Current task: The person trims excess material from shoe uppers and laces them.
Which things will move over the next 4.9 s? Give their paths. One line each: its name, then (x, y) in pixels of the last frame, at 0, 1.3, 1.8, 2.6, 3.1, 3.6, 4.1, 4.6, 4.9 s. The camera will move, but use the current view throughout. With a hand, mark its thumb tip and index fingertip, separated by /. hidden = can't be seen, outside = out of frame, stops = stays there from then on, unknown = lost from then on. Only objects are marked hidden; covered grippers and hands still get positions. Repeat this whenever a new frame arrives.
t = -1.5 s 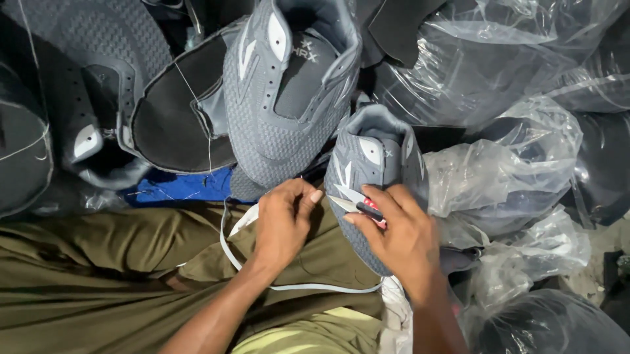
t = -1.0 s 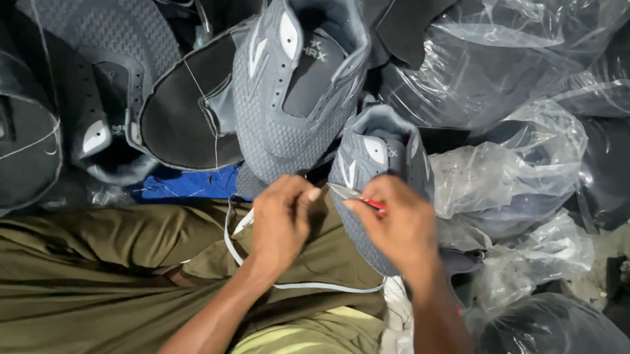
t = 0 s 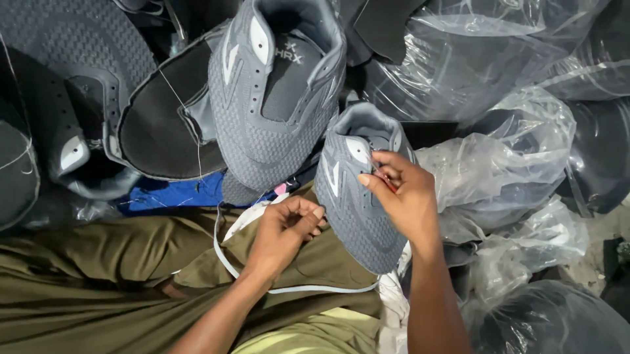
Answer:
red-handled thread snips: (385, 178) (469, 216) (431, 207) (418, 211) (416, 211) (412, 208) (390, 200) stops
grey knit shoe upper: (366, 187) (400, 173) (400, 172) (396, 169) (398, 171) (396, 167) (389, 166) stops
left hand: (320, 211)/(321, 218) (384, 224)/(396, 200) (381, 205)/(383, 186) (380, 195)/(373, 192) (381, 197)/(373, 194) (351, 181)/(346, 185) (353, 183)/(350, 171) (351, 182)/(347, 179) (353, 191)/(346, 190)
right hand: (364, 178)/(374, 158) (474, 222)/(458, 198) (420, 219)/(429, 191) (414, 219)/(428, 198) (408, 218)/(419, 202) (404, 214)/(418, 196) (389, 207)/(398, 189) (386, 205)/(392, 192) (386, 203)/(392, 191)

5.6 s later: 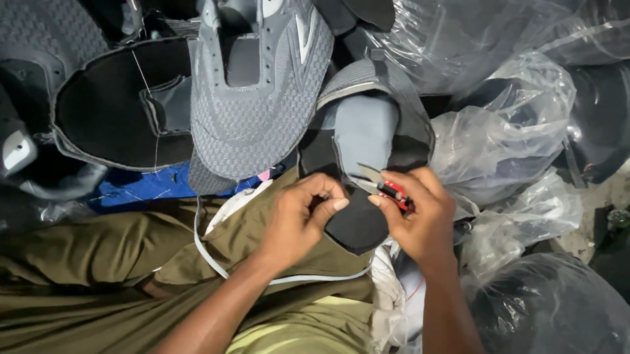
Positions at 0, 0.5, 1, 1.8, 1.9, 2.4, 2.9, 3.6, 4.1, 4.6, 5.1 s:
red-handled thread snips: (386, 188) (403, 179) (438, 175) (437, 174) (454, 173) (473, 185) (466, 188) (398, 213) (364, 187) (355, 178) (361, 180)
grey knit shoe upper: (366, 157) (362, 156) (363, 155) (365, 155) (380, 155) (400, 155) (383, 174) (368, 201) (354, 209) stops
left hand: (340, 202)/(336, 198) (344, 207)/(357, 188) (341, 207)/(357, 193) (271, 188)/(263, 191) (253, 190)/(246, 192) (218, 243)/(200, 217) (327, 208)/(303, 144) (322, 184)/(323, 155) (314, 174)/(318, 170) (322, 181)/(327, 181) (317, 180)/(324, 177)
right hand: (373, 197)/(385, 176) (387, 186)/(403, 166) (417, 169)/(440, 151) (416, 170)/(426, 178) (429, 172)/(439, 177) (457, 177)/(454, 174) (444, 188)/(449, 191) (372, 215)/(380, 190) (342, 195)/(358, 180) (331, 180)/(352, 166) (345, 184)/(355, 175)

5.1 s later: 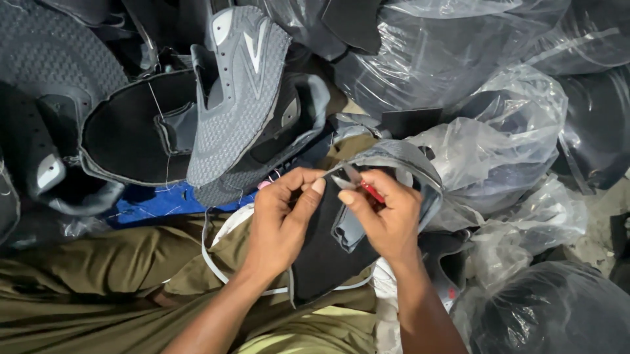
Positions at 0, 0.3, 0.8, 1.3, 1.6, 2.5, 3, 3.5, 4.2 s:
red-handled thread snips: (362, 186) (348, 180) (424, 224) (438, 194) (434, 196) (434, 194) (439, 195) (404, 182) (388, 180)
left hand: (320, 185)/(328, 183) (321, 188)/(327, 186) (316, 192)/(322, 177) (330, 186)/(332, 175) (329, 171)/(328, 172) (326, 178)/(323, 181) (322, 174)/(318, 179) (329, 180)/(327, 181) (314, 173)/(312, 176)
right hand: (347, 190)/(357, 182) (338, 185)/(352, 178) (412, 222)/(418, 201) (401, 191)/(417, 166) (401, 194)/(413, 169) (399, 194)/(410, 168) (397, 205)/(415, 161) (379, 197)/(401, 168) (369, 193)/(392, 169)

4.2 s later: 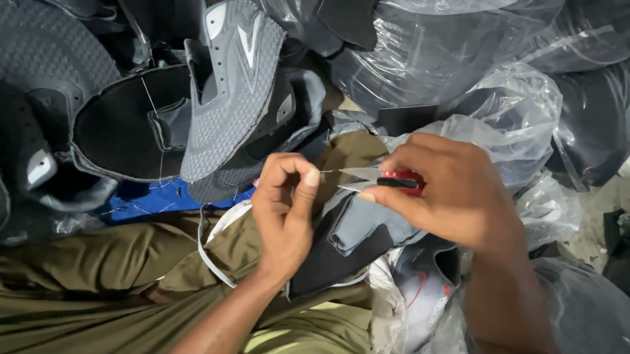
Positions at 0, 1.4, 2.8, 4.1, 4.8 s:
red-handled thread snips: (389, 180) (445, 175) (412, 194) (445, 173) (427, 190)
grey knit shoe upper: (356, 224) (349, 193) (333, 142) (317, 100) (332, 212)
left hand: (315, 172)/(312, 175) (278, 152)/(290, 148) (306, 174)/(301, 144) (278, 189)/(275, 152) (265, 172)/(266, 139)
right hand: (369, 193)/(393, 169) (426, 181)/(430, 149) (393, 213)/(402, 212) (430, 175)/(427, 176) (412, 193)/(407, 188)

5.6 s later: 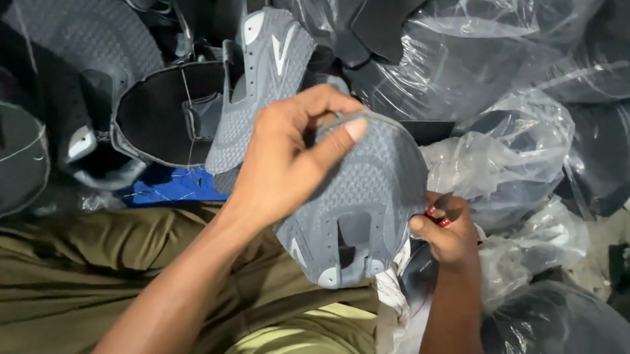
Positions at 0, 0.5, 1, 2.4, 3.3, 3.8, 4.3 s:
red-handled thread snips: (438, 211) (426, 202) (434, 210) (393, 184) hidden hidden (345, 60)
grey knit shoe upper: (352, 202) (364, 172) (362, 181) (304, 199) hidden hidden hidden
grey knit shoe upper: (259, 84) (259, 84) (259, 84) (259, 84) (259, 84) (259, 84) (236, 117)
left hand: (355, 131)/(352, 118) (333, 196)/(337, 156) (287, 146)/(323, 141) (275, 181)/(282, 178) unknown
right hand: (413, 221)/(423, 217) (442, 174)/(430, 181) (450, 177)/(434, 188) (379, 195)/(371, 189) (345, 56)/(329, 59) unknown

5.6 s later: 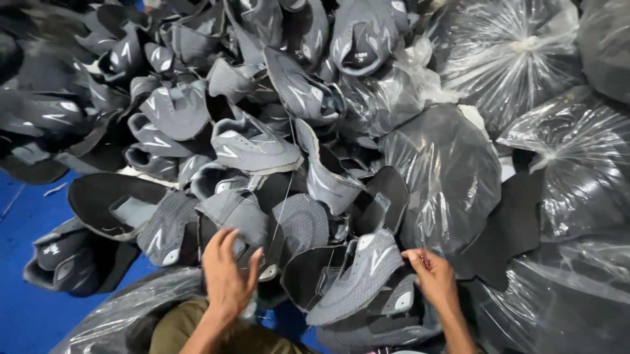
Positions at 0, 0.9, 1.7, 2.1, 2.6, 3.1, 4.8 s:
red-handled thread snips: (425, 261) hidden hidden (389, 264) (403, 255) (405, 253) (458, 246)
grey knit shoe upper: (359, 278) hidden (386, 314) (380, 318) (384, 317) (376, 315) (384, 217)
grey knit shoe upper: (254, 148) (252, 162) (12, 166) (11, 270) (103, 322) hidden hidden
grey knit shoe upper: (232, 216) (232, 216) (212, 240) (246, 254) (246, 254) (193, 234) hidden
left hand: (253, 247)/(229, 227) (255, 181)/(249, 163) outside (83, 276)/(12, 275) (337, 263)/(341, 235) (271, 245)/(276, 220) unknown

